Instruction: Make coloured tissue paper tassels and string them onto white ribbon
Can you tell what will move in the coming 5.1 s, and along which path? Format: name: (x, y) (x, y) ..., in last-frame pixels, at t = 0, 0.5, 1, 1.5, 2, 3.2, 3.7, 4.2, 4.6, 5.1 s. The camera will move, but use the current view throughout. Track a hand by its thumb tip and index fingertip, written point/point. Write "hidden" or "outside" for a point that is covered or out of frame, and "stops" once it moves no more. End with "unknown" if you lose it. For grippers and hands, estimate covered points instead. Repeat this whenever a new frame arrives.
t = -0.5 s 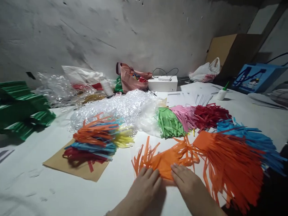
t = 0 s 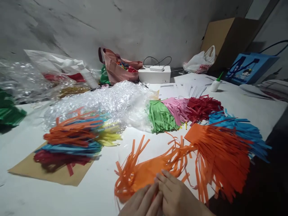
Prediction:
orange fringed tissue tassel: (152, 172) (148, 172) (146, 170) (145, 177) (156, 182) (143, 183) (146, 192) (144, 190) (146, 187) (139, 195)
right hand: (164, 192)/(155, 190) (160, 167)/(159, 176) (159, 170)/(152, 169) (155, 186)/(151, 190) (208, 158)/(202, 145) (156, 185)/(152, 194) (163, 188)/(161, 198) (161, 183)/(159, 190) (160, 177)/(156, 184) (146, 192)/(146, 203)

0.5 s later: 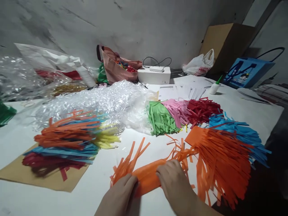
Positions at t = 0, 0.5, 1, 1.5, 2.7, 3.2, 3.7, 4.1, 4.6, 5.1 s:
orange fringed tissue tassel: (148, 176) (147, 175) (145, 182) (157, 188) (144, 189) (146, 198) (144, 196) (147, 194) (139, 203) (143, 208)
right hand: (161, 172)/(160, 181) (160, 174)/(153, 174) (156, 191)/(151, 196) (210, 163)/(204, 148) (157, 190)/(153, 200) (164, 194)/(161, 204) (161, 188)/(160, 196) (161, 182)/(157, 189) (147, 198)/(146, 211) (158, 211)/(150, 210)

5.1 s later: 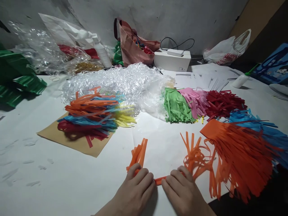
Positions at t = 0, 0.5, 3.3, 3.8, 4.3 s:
orange fringed tissue tassel: (160, 181) (164, 179) hidden hidden (150, 187)
left hand: (152, 183)/(152, 191) (151, 177)/(153, 185) (161, 90)/(159, 90) (142, 171)/(142, 164) (136, 204)/(135, 189)
right hand: (174, 186)/(164, 184) (175, 171)/(173, 177) unknown

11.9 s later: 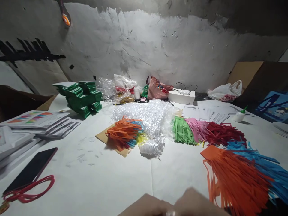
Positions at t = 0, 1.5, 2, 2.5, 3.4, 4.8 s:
bunch of multicoloured tassels: (125, 137) (125, 137) (126, 139) (105, 160) (101, 149) (102, 149)
green tissue tassel: hidden hidden hidden (125, 130) (120, 131) (153, 178)
white ribbon strand: hidden (145, 160) hidden hidden hidden (153, 159)

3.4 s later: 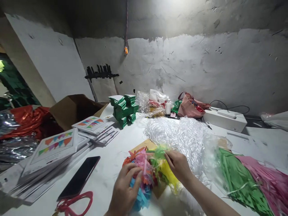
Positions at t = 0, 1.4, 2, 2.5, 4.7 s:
green tissue tassel: (160, 156) outside outside outside outside
left hand: (141, 174)/(143, 171) outside outside outside (174, 148)/(172, 144)
right hand: (165, 154)/(163, 155) outside outside outside unknown

